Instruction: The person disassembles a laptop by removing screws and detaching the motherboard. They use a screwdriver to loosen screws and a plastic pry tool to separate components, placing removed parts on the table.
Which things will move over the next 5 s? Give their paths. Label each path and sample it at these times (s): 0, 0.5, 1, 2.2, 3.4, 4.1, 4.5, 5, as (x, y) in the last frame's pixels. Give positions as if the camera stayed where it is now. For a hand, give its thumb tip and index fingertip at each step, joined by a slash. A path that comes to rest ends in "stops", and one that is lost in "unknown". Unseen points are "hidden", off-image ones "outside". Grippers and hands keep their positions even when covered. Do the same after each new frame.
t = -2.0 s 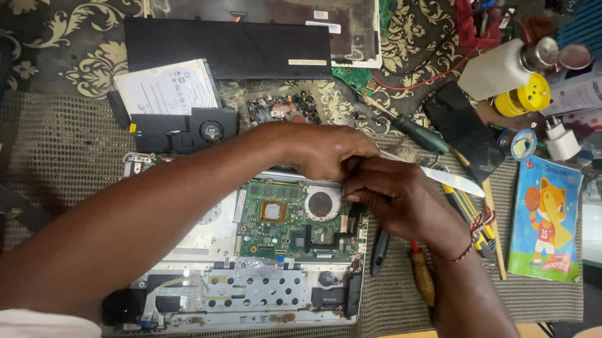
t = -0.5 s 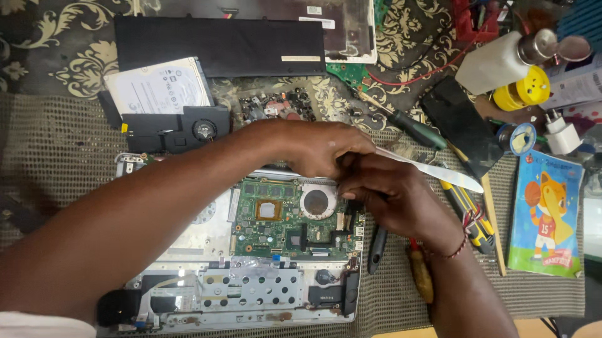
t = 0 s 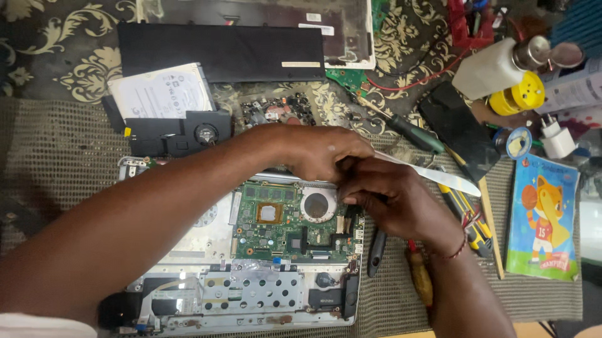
left hand: (341, 181)/(364, 177) (350, 186)/(360, 183) (354, 190)/(356, 183) (359, 198)/(360, 182) (351, 188)/(361, 179) stops
right hand: (342, 198)/(338, 199) (362, 198)/(362, 195) (398, 157)/(395, 143) (396, 147)/(398, 135) (357, 194)/(353, 199) (386, 157)/(385, 140) (341, 25)/(328, 17) (336, 56)/(313, 28)

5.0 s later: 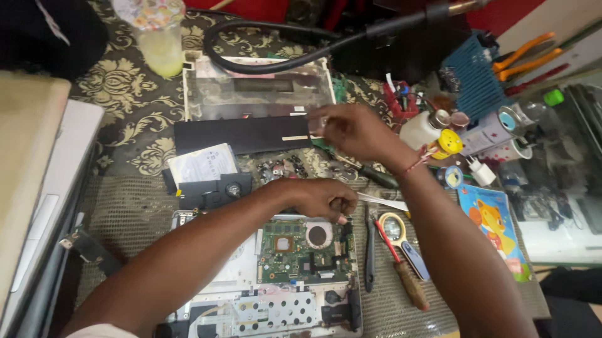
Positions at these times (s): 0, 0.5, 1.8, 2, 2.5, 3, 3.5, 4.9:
red screwdriver with worn brown grip: (402, 266) (395, 253) (400, 198) (394, 191) (402, 220) (404, 240) (403, 236) (395, 187)
left hand: (343, 224)/(345, 214) (341, 223)/(345, 219) (336, 265)/(330, 221) (336, 269)/(329, 230) (339, 269)/(331, 236) stops
right hand: (321, 134)/(305, 120) (392, 259)/(392, 245) (350, 221)/(360, 226) (355, 216)/(357, 221) (358, 237)/(356, 230) (367, 245)/(361, 244) (367, 238)/(360, 238) (351, 222)/(364, 216)

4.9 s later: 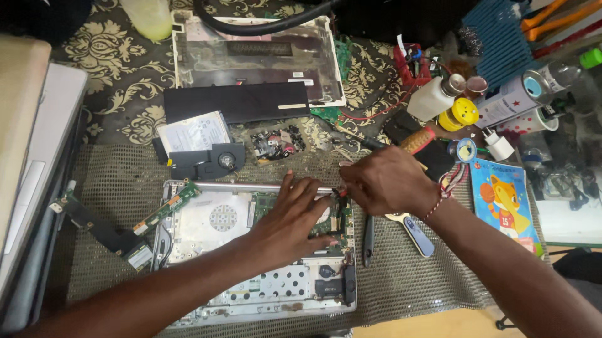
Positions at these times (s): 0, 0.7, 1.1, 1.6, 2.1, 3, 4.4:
red screwdriver with worn brown grip: (395, 157) (390, 154) (377, 145) (366, 143) (364, 143) (385, 148) (410, 209)
left hand: (333, 243)/(329, 207) (337, 243)/(326, 211) (338, 244)/(325, 209) (336, 245)/(327, 201) (339, 243)/(326, 208) (337, 242)/(323, 209) (327, 259)/(324, 208)
right hand: (349, 195)/(363, 189) (340, 191)/(360, 186) (338, 183)/(355, 182) (343, 175)/(347, 180) (333, 182)/(349, 179) (336, 184)/(357, 183) (403, 215)/(381, 195)

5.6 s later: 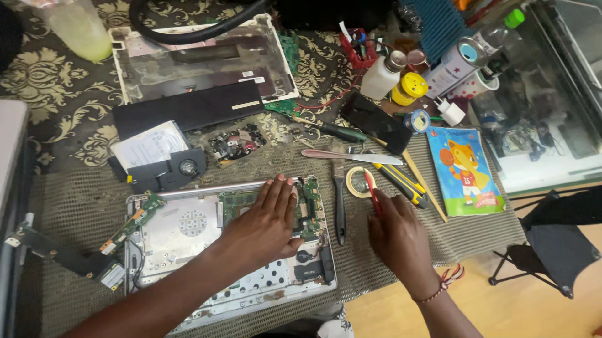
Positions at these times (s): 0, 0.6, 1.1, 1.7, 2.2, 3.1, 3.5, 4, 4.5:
dark green-handled screwdriver: (331, 129) (331, 129) (335, 129) (370, 244) (350, 272) (331, 266) (324, 260) (318, 257) (314, 254)
left hand: (303, 242)/(294, 191) (302, 245)/(292, 199) (301, 249)/(290, 199) (307, 241)/(296, 191) (305, 243)/(296, 193) (292, 247)/(295, 197) (292, 236)/(296, 196) (294, 232)/(293, 194) (294, 227)/(292, 193)
right hand: (373, 219)/(375, 192) (350, 190)/(352, 173) (345, 138)/(341, 122) (383, 258)/(379, 242) (359, 290)/(354, 268) (330, 273)/(337, 259) (323, 266)/(330, 250) stops

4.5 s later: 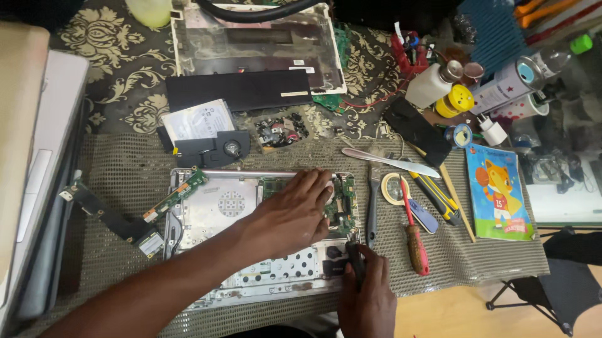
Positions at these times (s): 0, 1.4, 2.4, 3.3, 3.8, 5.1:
dark green-handled screwdriver: (354, 253) (360, 249) (362, 250) (366, 251) (372, 247) (371, 239)
left hand: (331, 223)/(329, 189) (321, 227)/(334, 187) (329, 240)/(331, 192) (331, 236)/(332, 189) (332, 238)/(331, 189) (336, 231)/(333, 185)
right hand: (348, 267)/(357, 247) (352, 262)/(359, 240) (358, 261)/(367, 241) (362, 260)/(367, 237) (369, 251)/(367, 237) (367, 239)/(363, 228)

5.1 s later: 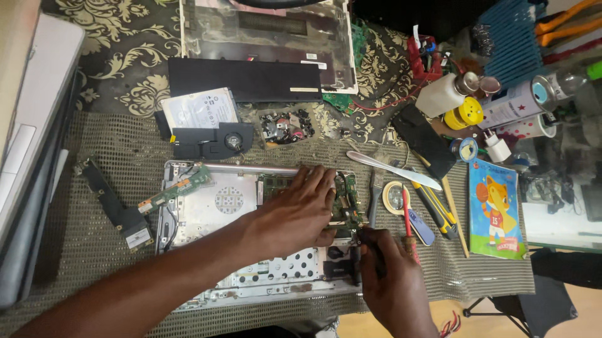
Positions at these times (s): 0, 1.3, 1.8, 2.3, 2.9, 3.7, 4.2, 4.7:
dark green-handled screwdriver: (371, 250) (361, 247) (396, 282) (404, 234) (391, 244) (399, 259) hidden hidden
open silver laptop chassis: (259, 237) (258, 235) (262, 236) (264, 236) (265, 238) (265, 238) (264, 223) (269, 221)
green laptop motherboard: (339, 208) (338, 205) (335, 208) (329, 210) (333, 209) (316, 209) stops
left hand: (334, 238)/(334, 189) (336, 236)/(333, 188) (328, 237)/(334, 190) (323, 249)/(327, 195) (331, 235)/(340, 207) (307, 231)/(313, 183) (280, 250)/(304, 187) (291, 265)/(312, 177)
right hand: (366, 250)/(363, 237) (351, 243)/(359, 239) (396, 294)/(404, 282) (396, 253)/(408, 232) (378, 241)/(381, 225) (363, 185)/(363, 171) (366, 188)/(357, 171) (364, 201)/(352, 174)

